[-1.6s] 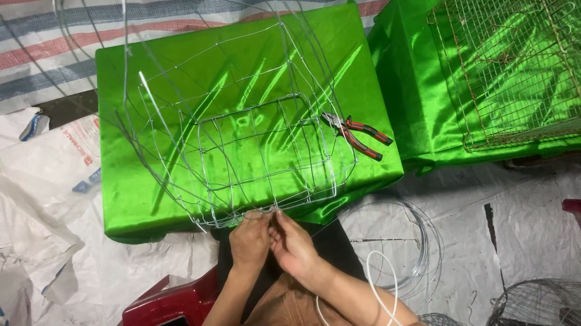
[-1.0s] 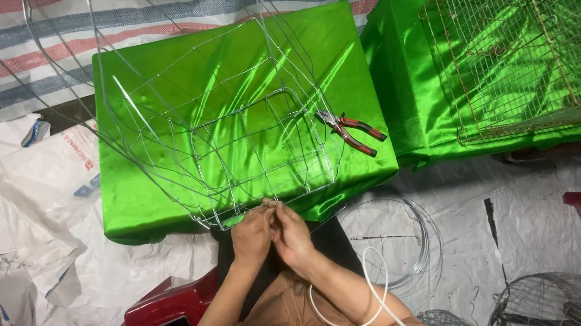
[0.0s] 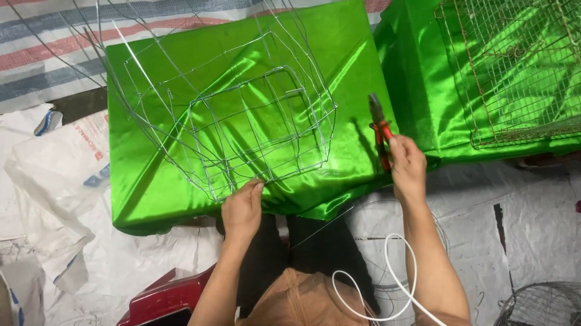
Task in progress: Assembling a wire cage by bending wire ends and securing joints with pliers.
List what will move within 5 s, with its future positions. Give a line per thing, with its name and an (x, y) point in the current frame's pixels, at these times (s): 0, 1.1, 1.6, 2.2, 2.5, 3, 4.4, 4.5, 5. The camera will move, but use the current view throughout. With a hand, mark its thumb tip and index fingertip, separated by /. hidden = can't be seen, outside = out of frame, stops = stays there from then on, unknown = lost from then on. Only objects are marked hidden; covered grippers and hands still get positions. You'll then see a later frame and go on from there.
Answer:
unfinished silver wire cage frame: (236, 109) (237, 108) (238, 109) (239, 109) (239, 109) (250, 106) (224, 103) (224, 101) (219, 100)
red and black pliers: (381, 131) (281, 216) (282, 217) (279, 218) (279, 218) (370, 168) (339, 143) stops
left hand: (259, 183)/(261, 185) (260, 186)/(265, 186) (261, 184)/(266, 184) (263, 184)/(267, 190) (263, 186)/(265, 185) (249, 196)/(229, 183) (197, 153)/(196, 148) (189, 148)/(193, 149) (159, 136)/(154, 125)
right hand: (384, 145)/(385, 150) (285, 244)/(272, 227) (287, 247)/(272, 228) (277, 247)/(273, 233) (277, 243)/(276, 230) (355, 189)/(364, 177) (318, 117)/(310, 108) (314, 119)/(308, 107) (288, 114)/(289, 113)

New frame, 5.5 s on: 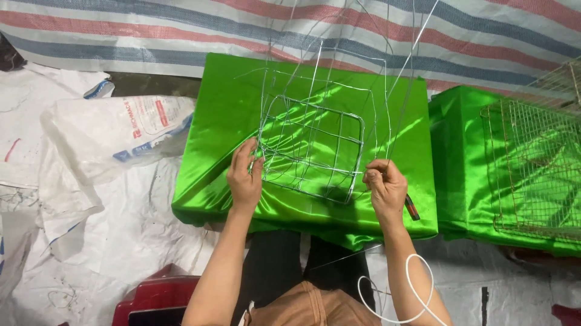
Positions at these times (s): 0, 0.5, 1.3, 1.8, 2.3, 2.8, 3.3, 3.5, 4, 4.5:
unfinished silver wire cage frame: (318, 127) (316, 122) (321, 110) (326, 111) (326, 112) (330, 113) (324, 113) stops
left hand: (262, 156)/(255, 141) (254, 147)/(253, 124) (275, 161)/(266, 132) (269, 165)/(263, 140) (267, 165)/(261, 136) (270, 166)/(255, 135) (317, 162)/(304, 142) (310, 157)/(304, 145) (297, 157)/(304, 140) (294, 153)/(305, 138)
right hand: (371, 168)/(368, 166) (359, 164)/(358, 159) (401, 144)/(385, 130) (392, 159)/(386, 142) (386, 151)/(382, 145) (360, 161)/(358, 156) (324, 158)/(324, 151) (324, 158)/(324, 151) (330, 160)/(332, 152) (322, 120)/(321, 103)

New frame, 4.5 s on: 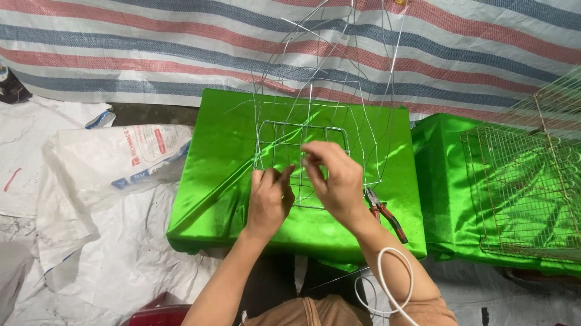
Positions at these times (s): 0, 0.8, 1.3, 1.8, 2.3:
right hand: (307, 156)/(305, 141) (286, 99)/(316, 79) (301, 114)/(294, 120) (297, 119)/(288, 113) (289, 148)/(287, 134)

